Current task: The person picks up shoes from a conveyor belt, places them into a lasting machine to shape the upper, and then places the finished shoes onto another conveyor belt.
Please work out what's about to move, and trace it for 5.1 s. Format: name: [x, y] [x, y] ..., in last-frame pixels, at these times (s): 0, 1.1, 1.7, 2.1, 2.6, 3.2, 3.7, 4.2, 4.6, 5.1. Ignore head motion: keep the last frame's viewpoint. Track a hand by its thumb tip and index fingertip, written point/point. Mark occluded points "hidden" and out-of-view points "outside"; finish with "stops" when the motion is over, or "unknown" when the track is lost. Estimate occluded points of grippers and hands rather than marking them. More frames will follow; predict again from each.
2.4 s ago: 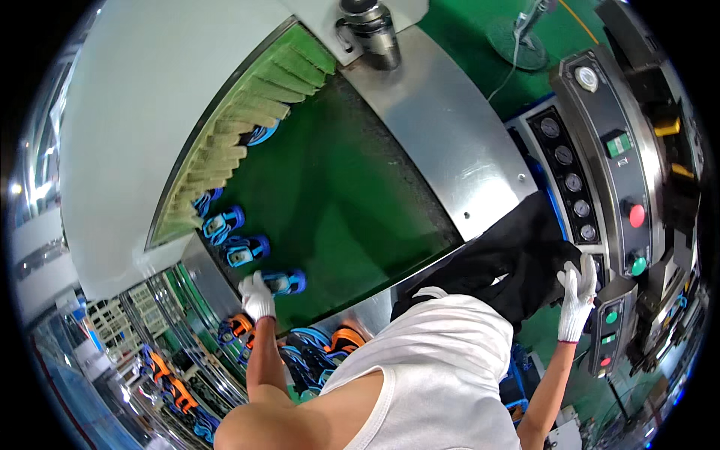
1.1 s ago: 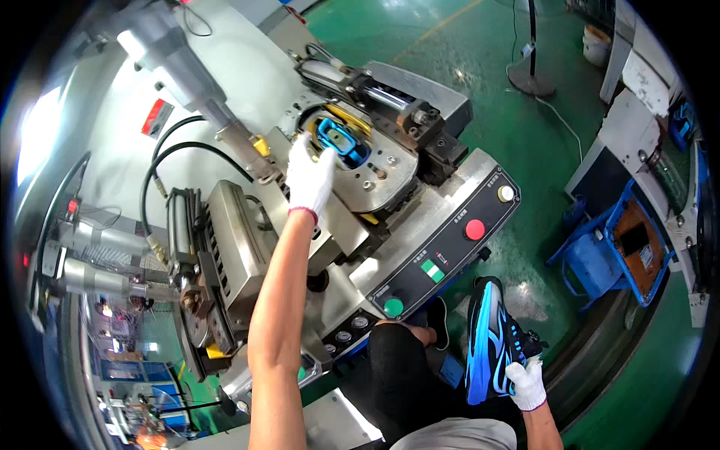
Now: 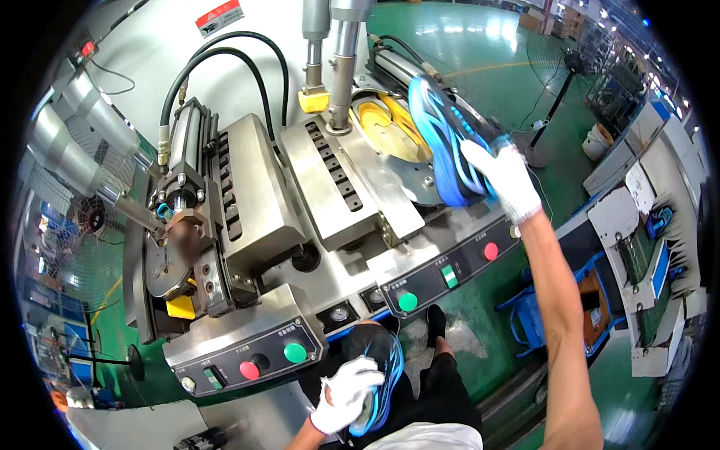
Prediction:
blue and black sneaker: [378, 377] [368, 388] [562, 373] [655, 315] hidden hidden hidden hidden hidden hidden
blue and black sneaker: [452, 141] [392, 92] stops
blue and black sneaker: [164, 210] [164, 210] [164, 210] [164, 210] [164, 210] [164, 210] [164, 210] [164, 210] [164, 210] [205, 239]
blue and black sneaker: outside outside outside outside outside outside outside [322, 442] [359, 396] [407, 386]
left hand: [366, 389]/[380, 379] [359, 386]/[365, 372] [545, 411]/[569, 401] [511, 427]/[533, 412] [416, 405]/[419, 393] outside outside outside/[296, 447] [206, 347]/[183, 319] [211, 220]/[190, 215]
right hand: [464, 148]/[477, 145] [362, 305]/[375, 263] [500, 410]/[550, 386] [638, 346]/[640, 345] [643, 300]/[649, 301] [451, 339]/[451, 317] [411, 325]/[397, 307] outside/[302, 434] [368, 430]/[351, 395] [421, 415]/[410, 371]

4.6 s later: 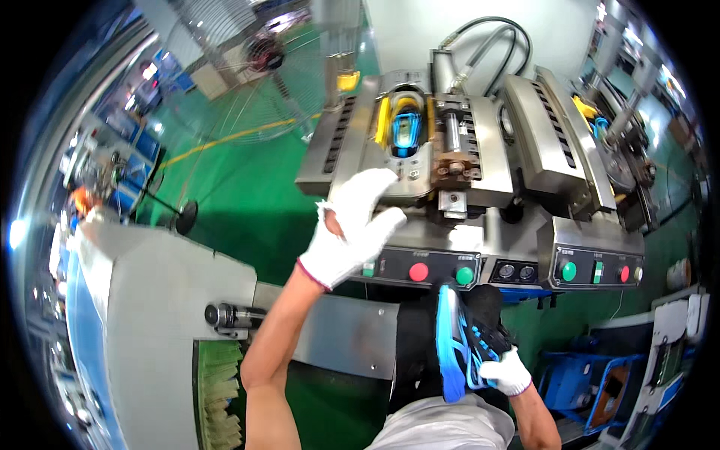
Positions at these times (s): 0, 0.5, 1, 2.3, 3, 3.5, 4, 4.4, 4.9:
blue and black sneaker: [406, 130] [390, 138] [340, 175] [299, 328] [437, 356] [645, 410] [679, 362] hidden hidden
blue and black sneaker: [469, 341] [521, 335] [505, 299] [373, 128] [396, 92] stops
left hand: [401, 218]/[393, 180] [403, 126]/[382, 111] [319, 190]/[296, 159] [317, 349]/[300, 334] [416, 341]/[414, 336] [577, 432]/[608, 415] [500, 394]/[510, 380] [467, 363]/[468, 352] outside
right hand: [474, 372]/[469, 336] [521, 375]/[514, 340] [503, 347]/[513, 313] [367, 155]/[390, 127] [435, 391]/[453, 339] [607, 398]/[620, 396] [673, 355]/[666, 367] [641, 353]/[648, 357] [521, 325]/[531, 304]

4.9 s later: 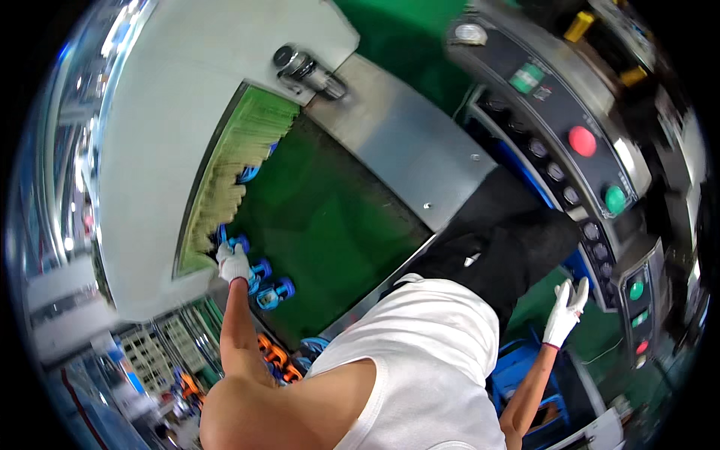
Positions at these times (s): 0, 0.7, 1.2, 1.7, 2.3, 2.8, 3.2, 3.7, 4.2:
blue and black sneaker: hidden hidden hidden hidden hidden [589, 292] [553, 256] [542, 251] [547, 270]
blue and black sneaker: [273, 294] [313, 247] [573, 216] [579, 367] [592, 357] hidden [700, 229] hidden hidden
left hand: [243, 243]/[229, 242] [308, 247]/[302, 245] [541, 265]/[555, 259] unknown
right hand: [568, 288]/[587, 280] [558, 237]/[578, 208] [520, 255]/[545, 233] [549, 369]/[556, 359] [557, 362]/[561, 353] [679, 321]/[675, 322] [693, 215]/[695, 223] [652, 246]/[682, 253] [555, 300]/[592, 304]

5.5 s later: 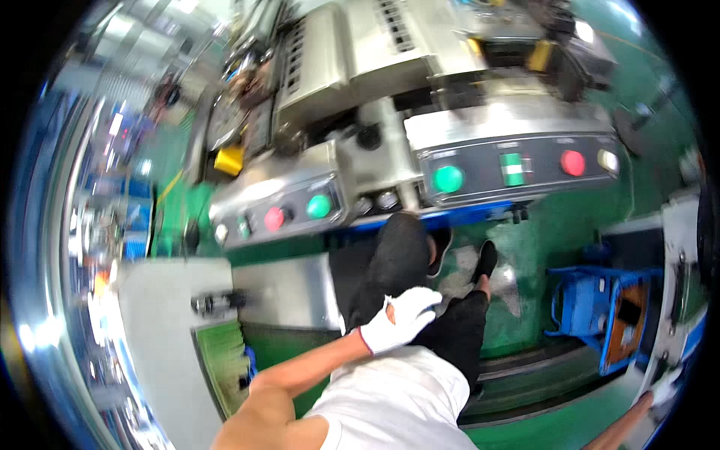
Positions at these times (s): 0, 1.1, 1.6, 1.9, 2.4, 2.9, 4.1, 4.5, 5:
blue and black sneaker: [246, 101] [246, 101] [246, 101] [246, 101] [246, 101] [246, 101] [204, 201] [277, 304] [279, 302]
blue and black sneaker: hidden [279, 352] [278, 359] [282, 358] [292, 359] [280, 300] [360, 221] [250, 109] [305, 94]
left hand: [431, 316]/[436, 299] [281, 370]/[279, 369] [284, 361]/[271, 367] [289, 358]/[278, 367] [297, 361]/[286, 364] [286, 314]/[287, 285] [208, 217]/[187, 203] [285, 314]/[271, 305] [294, 316]/[279, 305]

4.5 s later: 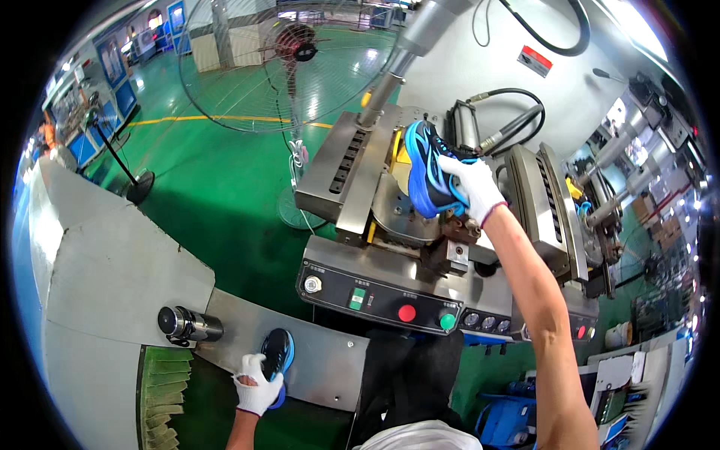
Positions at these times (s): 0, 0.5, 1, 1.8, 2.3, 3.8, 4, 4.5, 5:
blue and black sneaker: [274, 362] [275, 360] [278, 364] [509, 404] [605, 421] hidden hidden hidden [632, 397]
blue and black sneaker: [436, 169] [419, 172] [432, 130] stops
blue and black sneaker: outside outside outside outside outside outside outside outside [322, 420]
left hand: [278, 376]/[264, 359] [287, 382]/[276, 364] [299, 379]/[281, 359] [524, 413]/[529, 402] [501, 442]/[520, 429] outside outside outside [282, 402]/[274, 391]
right hand: [442, 159]/[442, 160] [414, 167]/[427, 164] [413, 325]/[431, 282] [470, 427]/[505, 406] [602, 420]/[601, 427] [438, 371]/[440, 349] [435, 370]/[434, 349] [417, 371]/[413, 348] [379, 423]/[378, 390]

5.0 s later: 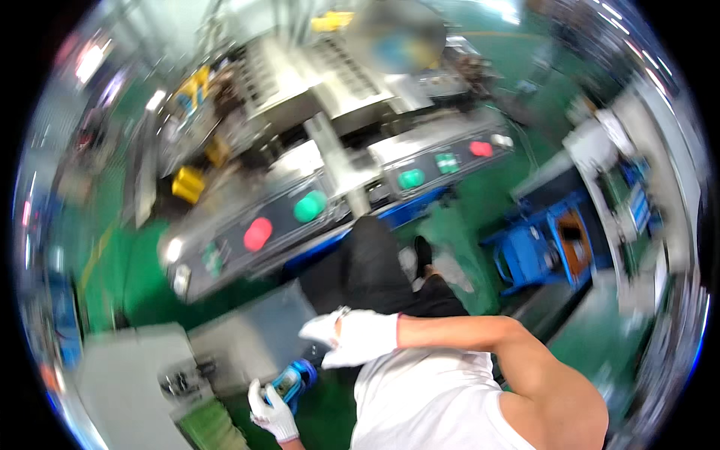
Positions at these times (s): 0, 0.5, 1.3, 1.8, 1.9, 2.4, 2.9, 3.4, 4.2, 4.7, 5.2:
blue and black sneaker: [408, 30] [408, 30] [403, 48] [418, 196] [399, 240] [363, 267] [361, 269] [382, 276] [595, 276] [640, 263] hidden
blue and black sneaker: [289, 385] [443, 244] [477, 236] [483, 112] [466, 76] [398, 62] [394, 43] [394, 43] [394, 43] hidden hidden
left hand: [267, 387]/[257, 383] [431, 151]/[433, 107] [386, 23]/[383, 15] [379, 228]/[410, 208] [372, 264]/[398, 242] [359, 299]/[368, 286] [368, 284]/[375, 269] [382, 275]/[387, 263] [585, 329]/[604, 317] [459, 306]/[472, 288] [350, 307]/[348, 299]
right hand: [328, 361]/[309, 330] [438, 273]/[439, 251] [472, 272]/[471, 263] [487, 139]/[494, 135] [469, 95]/[478, 99] [386, 61]/[399, 58] [363, 182]/[376, 137] [406, 270]/[429, 221] [551, 303]/[561, 291] [641, 262]/[643, 273] unknown

